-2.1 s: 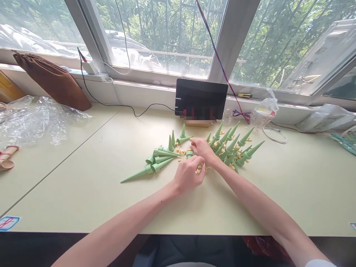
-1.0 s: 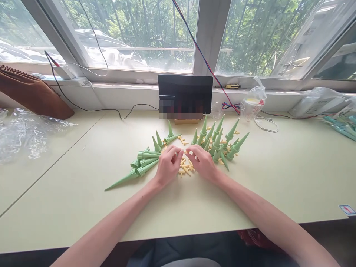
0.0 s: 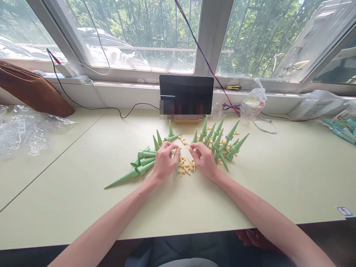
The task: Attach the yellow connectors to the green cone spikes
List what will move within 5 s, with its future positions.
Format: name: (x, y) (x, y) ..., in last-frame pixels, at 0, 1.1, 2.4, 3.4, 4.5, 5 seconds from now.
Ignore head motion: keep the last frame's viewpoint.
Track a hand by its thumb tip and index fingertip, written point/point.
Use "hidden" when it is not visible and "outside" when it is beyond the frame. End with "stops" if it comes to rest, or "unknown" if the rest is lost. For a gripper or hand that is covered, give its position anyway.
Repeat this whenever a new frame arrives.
left hand: (179, 149)/(180, 151) (178, 150)/(180, 149) (179, 147)/(181, 145) (186, 150)/(184, 142) (188, 154)/(185, 142) (188, 155)/(186, 143)
right hand: (191, 150)/(189, 149) (192, 149)/(190, 148) (187, 154)/(187, 153) (189, 153)/(186, 153) (188, 152)/(187, 153) (189, 151)/(194, 161)

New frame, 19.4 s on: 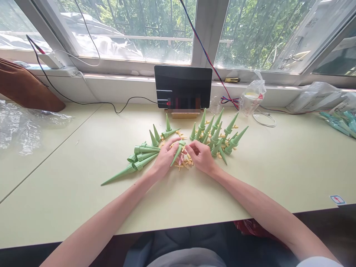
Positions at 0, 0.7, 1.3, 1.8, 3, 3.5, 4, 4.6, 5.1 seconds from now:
green cone spike: (177, 153) (179, 144) (178, 144) (184, 143) (199, 137) (198, 140) stops
pile of yellow connectors: (185, 162) (185, 162) (185, 162) (185, 162) (185, 162) (185, 162) (185, 162) (184, 159) (179, 155)
left hand: (183, 142)/(184, 139) (184, 146)/(184, 144) (185, 145)/(184, 144) (184, 146)/(185, 147) (198, 141)/(193, 144) (189, 145)/(187, 144) (180, 152)/(182, 150) (188, 162)/(187, 164) (183, 159)/(182, 158)
right hand: (186, 147)/(188, 153) (188, 145)/(194, 154) (188, 145)/(195, 155) (172, 171)/(183, 175) (176, 163)/(185, 169) (173, 167)/(183, 172) (191, 145)/(194, 153) (192, 143)/(194, 150) (190, 145)/(193, 152)

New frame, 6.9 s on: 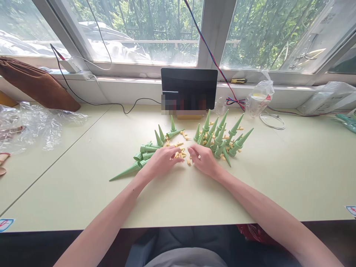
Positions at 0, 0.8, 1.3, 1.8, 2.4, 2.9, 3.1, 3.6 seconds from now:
green cone spike: (173, 124) (173, 124) (173, 124) (173, 121) (177, 133) (171, 136) (174, 137) (176, 137)
left hand: (184, 158)/(180, 157) (174, 143)/(176, 141) (173, 139)/(176, 136) (178, 131)/(177, 132) (181, 141)/(182, 138) (176, 145)/(180, 141) (177, 146)/(178, 133) (178, 144)/(177, 141)
right hand: (190, 150)/(190, 156) (187, 156)/(188, 163) (187, 158)/(189, 165) (188, 156)/(192, 166) (189, 154)/(194, 164) (193, 151)/(192, 155) (195, 150)/(192, 149) (194, 156)/(188, 154)

